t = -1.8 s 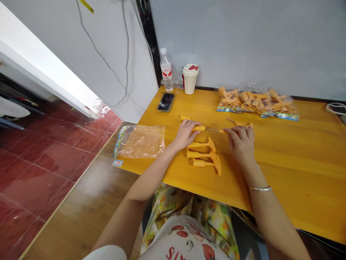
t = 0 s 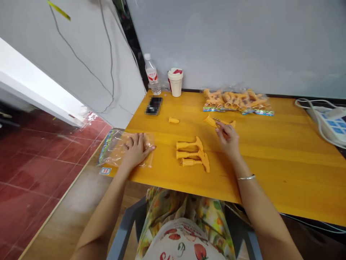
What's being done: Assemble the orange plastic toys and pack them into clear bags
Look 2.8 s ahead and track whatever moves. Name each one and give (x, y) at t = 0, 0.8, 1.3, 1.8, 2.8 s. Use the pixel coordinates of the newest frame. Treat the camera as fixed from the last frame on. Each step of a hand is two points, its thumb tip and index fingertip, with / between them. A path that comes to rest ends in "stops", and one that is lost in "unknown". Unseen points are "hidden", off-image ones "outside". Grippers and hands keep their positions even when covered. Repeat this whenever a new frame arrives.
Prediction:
clear plastic bag with colorful header: (128, 149) (189, 88) (185, 110) stops
orange T-handle with metal screw: (220, 128) (231, 125) (206, 135) (213, 137) (206, 140)
orange plastic sleeve: (211, 121) (222, 117) (194, 132) (189, 137) (186, 139)
left hand: (153, 146)/(143, 134) (203, 99)/(209, 86) (192, 136)/(199, 125) (195, 144)/(193, 138) (195, 141)/(196, 137)
right hand: (218, 129)/(215, 123) (228, 127)/(226, 120) (209, 138)/(201, 132) (204, 139)/(210, 130) (210, 138)/(204, 131)

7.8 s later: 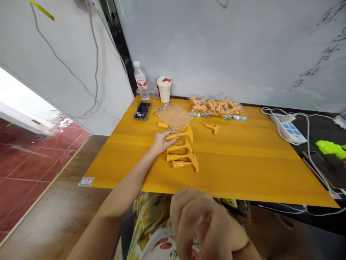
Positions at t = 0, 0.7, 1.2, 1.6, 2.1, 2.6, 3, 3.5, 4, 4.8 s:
orange plastic sleeve: (163, 125) (163, 125) (163, 125) (163, 125) (163, 125) (163, 125) (163, 125) (163, 124) (164, 132) (165, 132)
left hand: (178, 137)/(178, 135) (179, 139)/(180, 136) (180, 140)/(180, 137) (180, 141)/(180, 137) (180, 141)/(179, 138) (179, 139)/(178, 136) (178, 140)/(177, 139) (168, 131)/(168, 128) (168, 133)/(170, 130) (169, 133)/(168, 130)

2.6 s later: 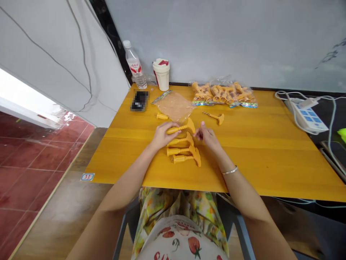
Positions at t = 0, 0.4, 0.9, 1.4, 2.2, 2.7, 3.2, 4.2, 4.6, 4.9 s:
clear plastic bag with colorful header: (174, 105) (174, 105) (174, 105) (174, 105) (174, 105) (174, 105) (174, 105) (212, 76) (213, 83) (214, 86)
orange plastic sleeve: (162, 116) (162, 116) (163, 116) (164, 124) (165, 124) stops
left hand: (180, 132)/(179, 129) (180, 132)/(178, 131) (168, 123)/(168, 120) (168, 125)/(171, 121) (170, 125)/(169, 122) (170, 125)/(169, 122) (170, 125)/(170, 122) (170, 125)/(170, 122) (170, 125)/(170, 121) (169, 123)/(169, 119)
right hand: (201, 120)/(195, 137) (205, 119)/(198, 129) (207, 119)/(204, 125) (204, 121)/(203, 126) unknown

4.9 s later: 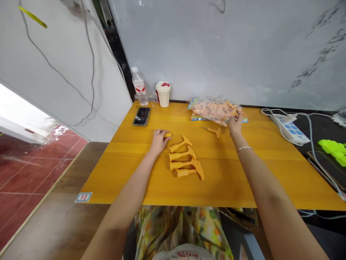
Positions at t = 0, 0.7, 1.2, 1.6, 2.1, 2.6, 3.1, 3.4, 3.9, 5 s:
assembled orange corkscrew toy: (190, 172) (190, 172) (190, 172) (190, 172) (190, 172) (190, 172) (190, 172) (190, 172) (194, 170) (169, 132)
assembled orange corkscrew toy: (183, 165) (183, 165) (183, 165) (183, 165) (183, 165) (183, 165) (183, 165) (183, 165) (189, 162) (166, 127)
assembled orange corkscrew toy: (183, 155) (183, 155) (183, 155) (183, 155) (183, 155) (183, 155) (183, 155) (183, 155) (188, 153) (167, 123)
orange T-handle with metal screw: (185, 141) (185, 141) (185, 141) (185, 141) (185, 141) (185, 141) (185, 141) (185, 141) (188, 143) (174, 119)
orange T-handle with metal screw: (217, 132) (201, 133) (198, 134) (197, 138) (191, 137) (194, 139) (195, 142) (176, 128) (180, 133) (171, 113)
orange plastic sleeve: (168, 135) (171, 133) (177, 137) (177, 139) (174, 140) (178, 143) (180, 144) (166, 134) (169, 140) (159, 113)
left hand: (169, 136)/(169, 132) (174, 135)/(174, 131) (182, 140)/(181, 135) (183, 142)/(183, 137) (182, 142)/(181, 139) (186, 145)/(185, 141) (186, 145)/(185, 141) (171, 134)/(169, 131) (196, 174)/(189, 145) (171, 137)/(171, 119)

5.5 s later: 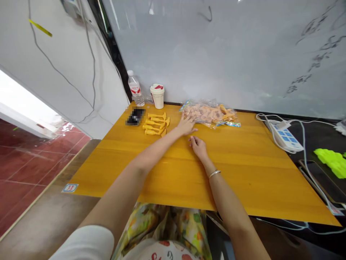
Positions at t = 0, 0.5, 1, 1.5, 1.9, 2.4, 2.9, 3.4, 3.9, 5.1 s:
clear plastic bag with colorful header: (201, 113) (155, 153) (124, 176) (128, 165) (125, 165) (117, 167) (118, 174) (123, 176) (131, 181) (140, 174)
assembled orange corkscrew toy: (155, 133) (155, 133) (155, 133) (154, 136) (162, 149) (165, 161) (150, 169) (119, 180) hidden (109, 180)
left hand: (197, 130)/(198, 122) (140, 178)/(148, 163) (118, 198)/(123, 198) (159, 181)/(154, 158) (155, 170)/(151, 162) (135, 162)/(139, 164) (141, 166)/(145, 168) (150, 170)/(155, 173) (150, 179)/(152, 170) (136, 155)/(139, 155)
right hand: (191, 137)/(188, 141) (190, 138)/(188, 142) (183, 138)/(183, 139) (162, 143)/(162, 135) (168, 149)/(171, 147) (173, 162)/(174, 159) (159, 171)/(160, 168) (144, 181)/(145, 179) unknown

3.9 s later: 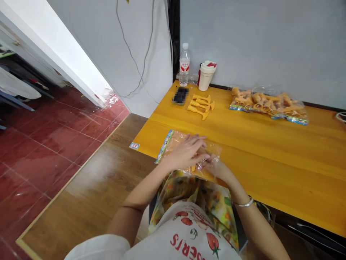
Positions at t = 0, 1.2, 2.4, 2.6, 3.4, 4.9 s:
clear plastic bag with colorful header: (188, 154) (188, 150) (187, 149) (185, 149) (185, 148) (189, 145)
assembled orange corkscrew toy: (198, 111) (197, 111) (199, 143) (192, 141) (182, 141) (183, 139)
assembled orange corkscrew toy: (200, 105) (200, 105) (200, 105) (200, 105) (200, 105) (210, 140)
left hand: (208, 156)/(206, 149) (187, 133)/(187, 133) (188, 132)/(189, 132) (188, 131)/(188, 132) (188, 131)/(188, 131) (188, 129)/(187, 128)

